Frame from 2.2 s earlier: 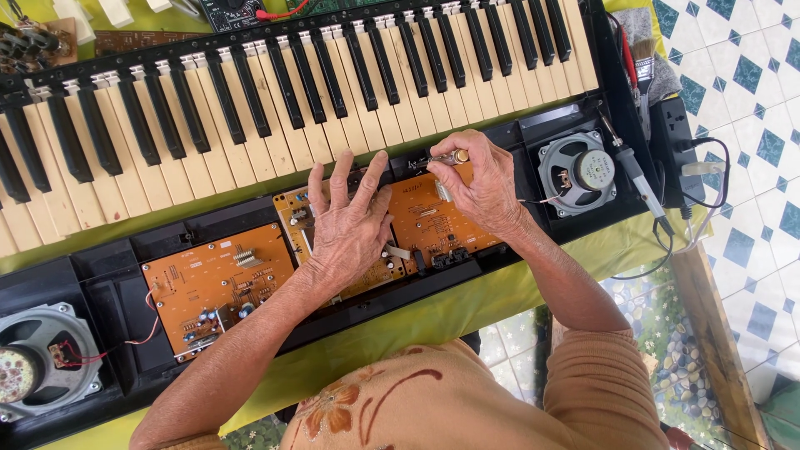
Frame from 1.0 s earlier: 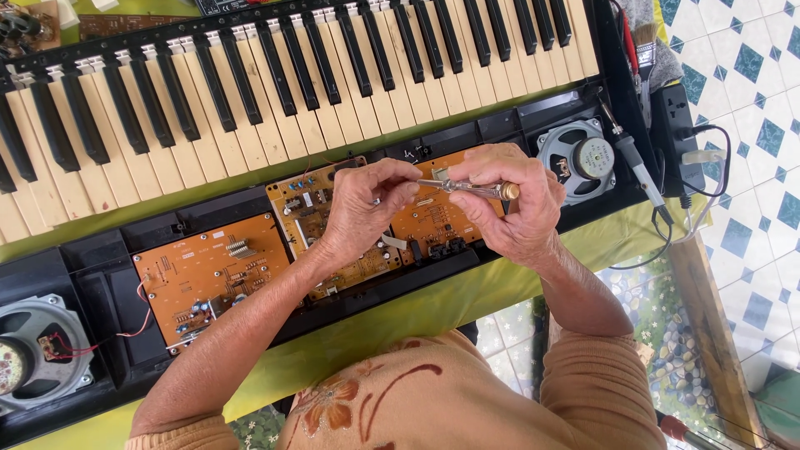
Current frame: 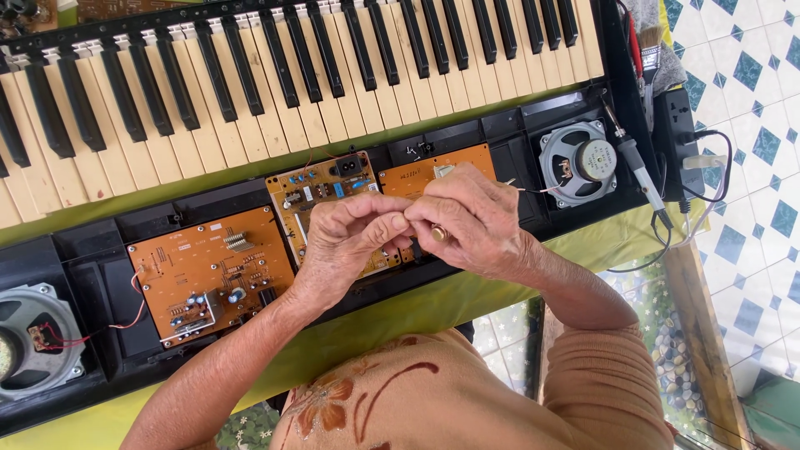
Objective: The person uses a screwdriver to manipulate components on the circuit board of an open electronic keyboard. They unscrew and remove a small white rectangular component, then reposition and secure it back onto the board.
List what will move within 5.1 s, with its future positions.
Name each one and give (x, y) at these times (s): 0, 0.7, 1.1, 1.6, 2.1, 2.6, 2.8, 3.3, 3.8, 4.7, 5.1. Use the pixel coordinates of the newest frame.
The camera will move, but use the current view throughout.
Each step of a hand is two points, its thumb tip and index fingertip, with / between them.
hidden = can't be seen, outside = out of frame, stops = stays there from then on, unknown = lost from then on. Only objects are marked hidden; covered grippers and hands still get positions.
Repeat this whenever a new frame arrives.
screwdriver with amber handle: (438, 233) (417, 256) (407, 253) (404, 262) (402, 264) (406, 260) (408, 256) (410, 247) (407, 259) stops
left hand: (406, 218)/(412, 211) (395, 261)/(397, 262) (370, 269)/(379, 268) (345, 279)/(355, 277) (345, 278)/(355, 275) (347, 282)/(356, 279) (346, 282)/(356, 280) (346, 284)/(355, 282) (345, 284)/(356, 284) (352, 281)/(359, 282) (358, 289)/(367, 285)
right hand: (410, 210)/(408, 211) (396, 261)/(403, 256) (406, 256)/(402, 245) (415, 260)/(403, 255) (409, 255)/(407, 256) (412, 260)/(407, 252) stops

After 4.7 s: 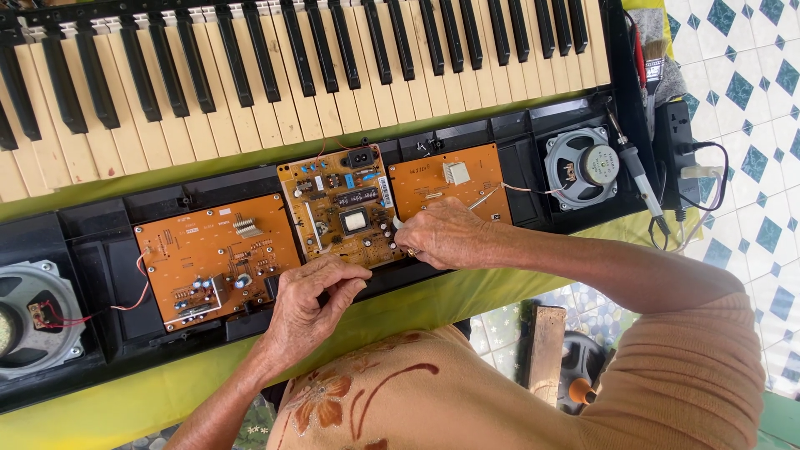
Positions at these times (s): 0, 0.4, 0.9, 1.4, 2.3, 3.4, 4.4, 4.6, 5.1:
left hand: (363, 271)/(368, 272) (368, 278)/(377, 275) (368, 281)/(374, 276) (366, 280)/(372, 275) (368, 275)/(377, 271) (396, 289)/(396, 274) (410, 291)/(402, 264) (416, 287)/(402, 262) (421, 286)/(399, 262)

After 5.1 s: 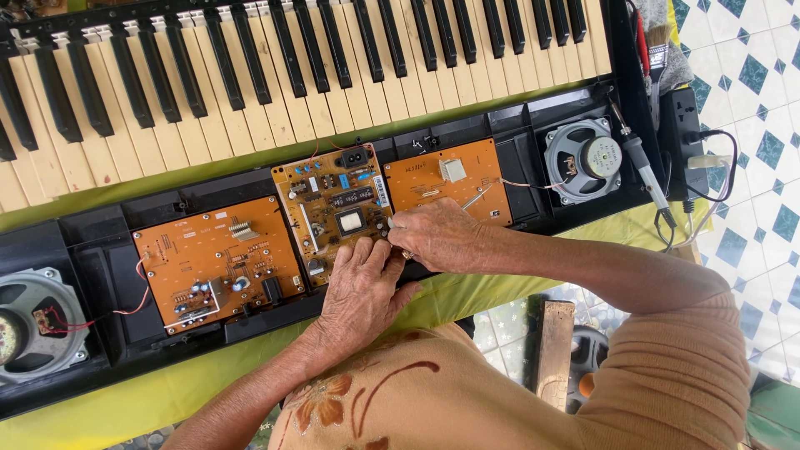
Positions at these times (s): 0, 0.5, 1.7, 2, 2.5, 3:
screwdriver with amber handle: (408, 254) (404, 256) (417, 233) (508, 146) (532, 129) (560, 192)
right hand: (413, 251)/(408, 244) (412, 249)/(407, 243) (412, 240)/(412, 237) (478, 160)/(483, 164) (505, 138)/(507, 135) (505, 192)/(503, 190)

